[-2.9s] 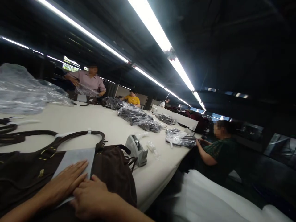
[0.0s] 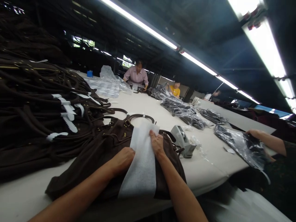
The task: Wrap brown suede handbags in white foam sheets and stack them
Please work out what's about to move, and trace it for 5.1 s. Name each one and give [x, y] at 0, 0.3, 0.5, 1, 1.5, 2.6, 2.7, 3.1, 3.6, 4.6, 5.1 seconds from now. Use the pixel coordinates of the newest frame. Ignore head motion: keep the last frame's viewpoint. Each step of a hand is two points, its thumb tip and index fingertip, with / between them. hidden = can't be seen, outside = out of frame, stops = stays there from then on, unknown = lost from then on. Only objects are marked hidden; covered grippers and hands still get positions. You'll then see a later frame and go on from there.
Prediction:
white foam sheet: [141, 162] [138, 161] [137, 161] [135, 161] [134, 153] [139, 155] [139, 155] [139, 155] [139, 155] [140, 164] [139, 163]
piece of clear tape: hidden hidden hidden hidden hidden hidden hidden [195, 139] [194, 153] [146, 134] [146, 134]
left hand: [136, 159]/[133, 165] [132, 162]/[131, 168] [132, 156]/[137, 151] [135, 153]/[133, 143] unknown

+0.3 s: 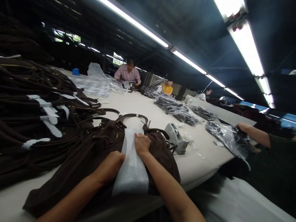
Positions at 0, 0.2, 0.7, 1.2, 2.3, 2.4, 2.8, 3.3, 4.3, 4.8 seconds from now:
white foam sheet: [132, 163] [130, 163] [129, 163] [127, 155] [133, 157] [133, 157] [133, 157] [132, 157] [134, 165] [133, 164]
piece of clear tape: hidden hidden hidden hidden hidden hidden [188, 137] [187, 150] [139, 134] [139, 135]
left hand: [125, 165]/[125, 171] [125, 158]/[130, 153] [128, 155]/[126, 144] unknown

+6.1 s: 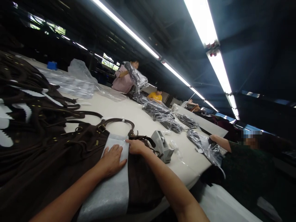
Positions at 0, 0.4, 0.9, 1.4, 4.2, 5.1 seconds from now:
white foam sheet: [110, 178] [110, 177] [113, 171] [112, 167] [112, 176] [112, 167]
piece of clear tape: hidden hidden hidden [168, 144] [125, 139] [121, 140]
left hand: [125, 158]/[122, 149] [125, 157]/[122, 149] [126, 157]/[122, 152] [124, 156]/[120, 153] [120, 160]/[120, 153] [118, 155]/[118, 153]
right hand: [131, 147]/[125, 139] [130, 145]/[126, 138] [161, 133]/[160, 132] [168, 144]/[169, 146] [130, 138]/[134, 140] [172, 143]/[174, 145]

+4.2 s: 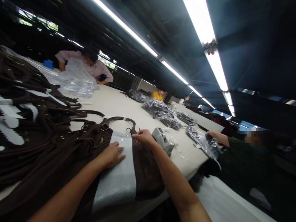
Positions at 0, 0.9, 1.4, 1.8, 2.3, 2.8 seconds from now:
white foam sheet: [118, 170] [116, 162] [113, 166] [117, 171] stops
piece of clear tape: hidden [171, 138] [173, 155] [123, 137] [117, 140] hidden
left hand: [124, 155]/[123, 149] [121, 151]/[121, 149] [122, 153]/[121, 148] [121, 158]/[122, 150] [121, 159]/[121, 154] [121, 159]/[121, 155]
right hand: [132, 135]/[136, 136] [172, 138]/[174, 140] [174, 152]/[173, 156] [123, 135]/[123, 134] [116, 136]/[117, 135] unknown

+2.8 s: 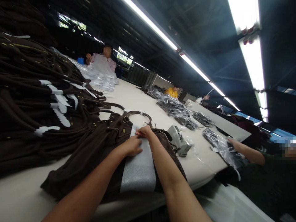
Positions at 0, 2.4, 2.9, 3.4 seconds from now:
brown suede handbag: [123, 160] hidden [131, 152] [149, 155]
white foam sheet: [140, 162] hidden [141, 158] [155, 164]

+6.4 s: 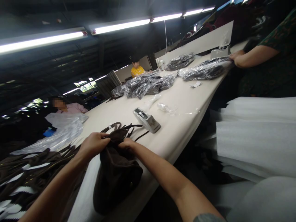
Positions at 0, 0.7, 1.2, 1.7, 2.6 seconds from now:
brown suede handbag: [90, 182] [100, 179] [103, 178] [106, 177] [95, 185]
white foam sheet: [87, 188] [102, 185] [104, 184] [108, 165] [106, 173]
left hand: [109, 140]/[110, 138] [126, 134]/[121, 134] [134, 131]/[131, 132] [137, 131]/[133, 131] unknown

